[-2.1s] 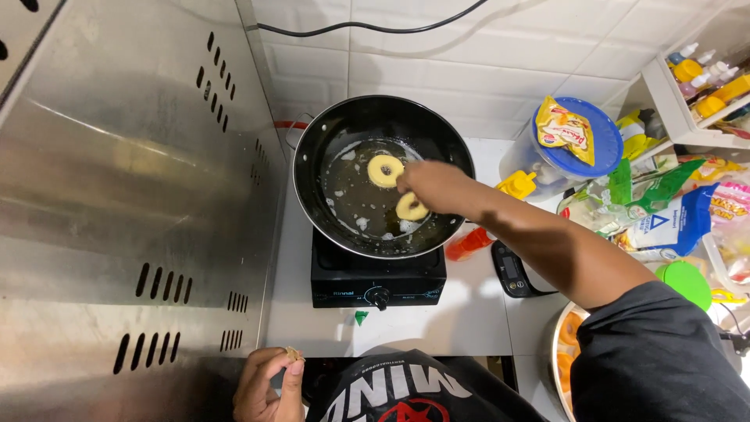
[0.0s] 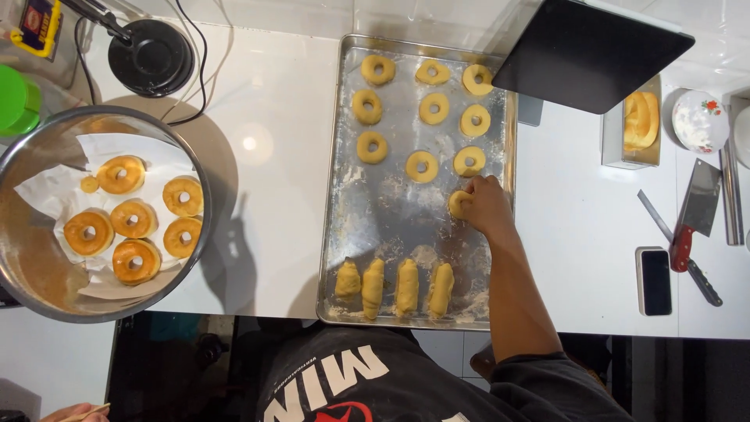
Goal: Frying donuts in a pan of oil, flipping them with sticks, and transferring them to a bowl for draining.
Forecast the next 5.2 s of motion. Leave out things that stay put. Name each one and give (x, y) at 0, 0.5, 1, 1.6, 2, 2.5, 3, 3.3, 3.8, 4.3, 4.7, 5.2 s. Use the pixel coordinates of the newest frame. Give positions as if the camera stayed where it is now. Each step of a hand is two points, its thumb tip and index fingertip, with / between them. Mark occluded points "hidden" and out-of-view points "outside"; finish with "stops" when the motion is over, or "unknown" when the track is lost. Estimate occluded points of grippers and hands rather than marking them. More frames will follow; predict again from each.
pale dough ring: (462, 204) (460, 209) (343, 208) outside outside outside stops
golden fried donut: (121, 175) (121, 175) (121, 175) (121, 175) (121, 175) (121, 175) (121, 175) (121, 175) (121, 175) (117, 177) (129, 173) (105, 156)
bamboo stick: hidden hidden outside outside outside outside outside outside (32, 336) outside outside outside
bamboo stick: hidden hidden outside outside outside outside outside outside (35, 336) outside outside outside
right hand: (464, 203)/(468, 195) (463, 204)/(460, 205) (344, 208)/(331, 185) outside outside outside outside outside (41, 370)/(45, 340) (128, 183)/(113, 174) (124, 193)/(112, 158) (94, 143)/(104, 147)

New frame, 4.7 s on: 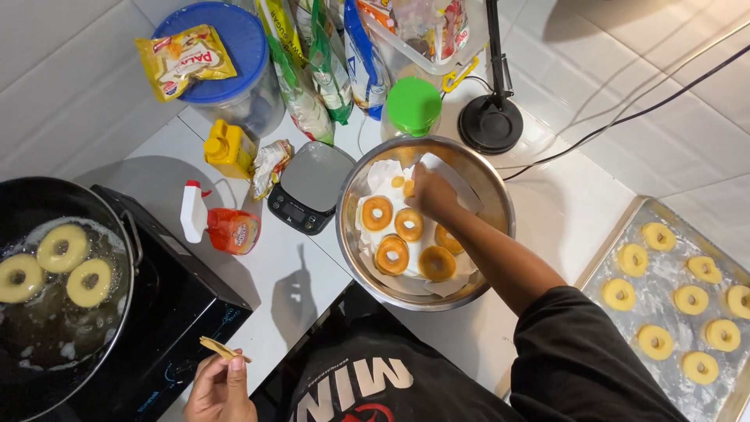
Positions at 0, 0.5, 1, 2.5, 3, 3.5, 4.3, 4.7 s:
golden fried donut: (412, 188) (422, 173) stops
golden fried donut: (448, 238) (448, 238) (448, 238) (460, 244) (447, 193) (445, 184) stops
bamboo stick: (220, 349) (210, 334) (206, 336) (209, 339) (208, 337) (201, 338) (208, 336) (208, 340)
bamboo stick: (220, 351) (210, 337) (206, 339) (209, 342) (208, 339) (200, 341) (207, 339) (207, 342)
left hand: (239, 359)/(234, 356) (226, 343)/(224, 341) (221, 345)/(219, 342) (225, 349)/(222, 346) (224, 345)/(222, 342) (218, 348)/(215, 345) (225, 344)/(224, 343) (225, 346)/(225, 347)
right hand: (406, 201)/(415, 174) (431, 165)/(430, 169) (441, 166)/(431, 169) (455, 254)/(458, 239) (455, 182)/(457, 198) (459, 170)/(451, 186) (440, 283)/(443, 277) (448, 281)/(447, 264)

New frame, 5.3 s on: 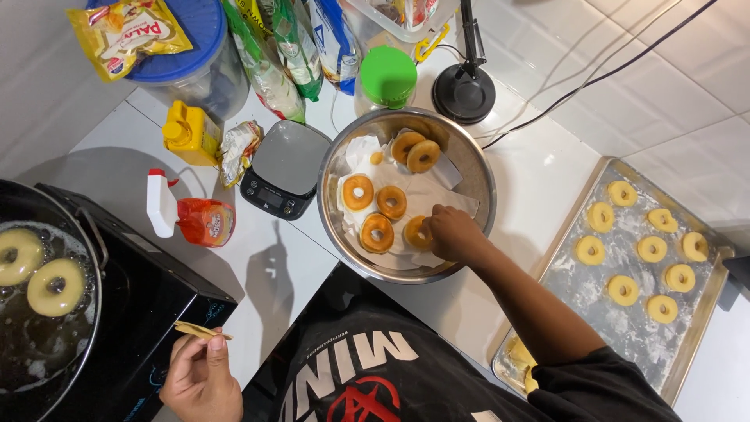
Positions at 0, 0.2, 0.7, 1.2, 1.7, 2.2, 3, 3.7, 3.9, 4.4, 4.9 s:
golden fried donut: (420, 233) (419, 233) (414, 240) (429, 215) (430, 212) (428, 222) (418, 220) (435, 167) (436, 166) (429, 168) (429, 168)
bamboo stick: (199, 331) (199, 330) (195, 331) (195, 331) (196, 334) (197, 333) (199, 330) (193, 333) (193, 335) (227, 328) (268, 338)
bamboo stick: (199, 333) (199, 333) (195, 333) (195, 334) (196, 336) (197, 336) (199, 333) (193, 335) (193, 337) (229, 330) (275, 335)
left hand: (219, 335)/(218, 335) (218, 335)/(217, 335) (217, 337)/(215, 336) (216, 339)/(213, 337) (216, 340)/(215, 339) (217, 340)/(216, 339) (217, 338)/(215, 334) (213, 340)/(209, 337) (211, 342)/(210, 340) (248, 340)/(243, 336) (278, 350)/(282, 347)
right hand: (433, 237)/(425, 232) (425, 249)/(424, 239) (420, 243)/(423, 246) (436, 213)/(439, 206) (428, 220)/(437, 218) (427, 233)/(436, 226) (426, 212)/(428, 212) (448, 159)/(445, 171) (456, 155)/(441, 163) (428, 207)/(436, 197) (296, 350)/(289, 340)

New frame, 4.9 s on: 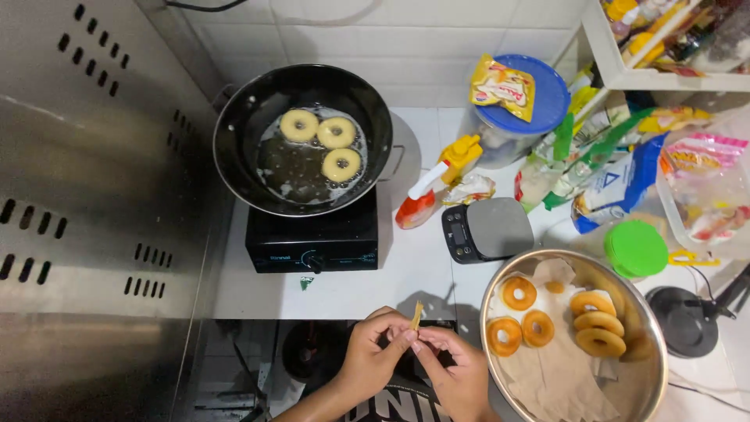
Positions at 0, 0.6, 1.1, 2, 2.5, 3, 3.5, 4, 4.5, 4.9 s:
pale dough ring: (341, 165) (341, 165) (341, 165) (341, 165) (341, 165) (341, 165) (318, 184) (307, 176) (297, 192) (286, 188)
pale dough ring: (336, 132) (336, 132) (336, 132) (309, 124) (256, 154) stops
bamboo stick: (416, 316) (253, 256) (197, 297) (172, 314) (166, 317) (159, 326) (169, 317) (160, 325) (160, 328) (159, 332)
bamboo stick: (417, 319) (347, 167) hidden hidden hidden hidden (315, 175) (308, 172) (299, 182) (291, 176)
left hand: (414, 330)/(418, 332) (258, 272)/(264, 266) (210, 306)/(209, 306) (188, 319)/(190, 318) (181, 326)/(181, 322) (175, 334)/(180, 332) (185, 327)/(185, 322) (179, 335)/(179, 330) (179, 339)/(178, 334) (177, 341)/(178, 336)
right hand: (415, 344)/(416, 332) (390, 184)/(382, 186) (378, 137)/(375, 147) (367, 123)/(364, 129) (350, 110)/(349, 120) (342, 111)/(339, 121) (334, 154)/(330, 162) (335, 152)/(328, 162) (312, 170)/(307, 173) (305, 168)/(301, 169)

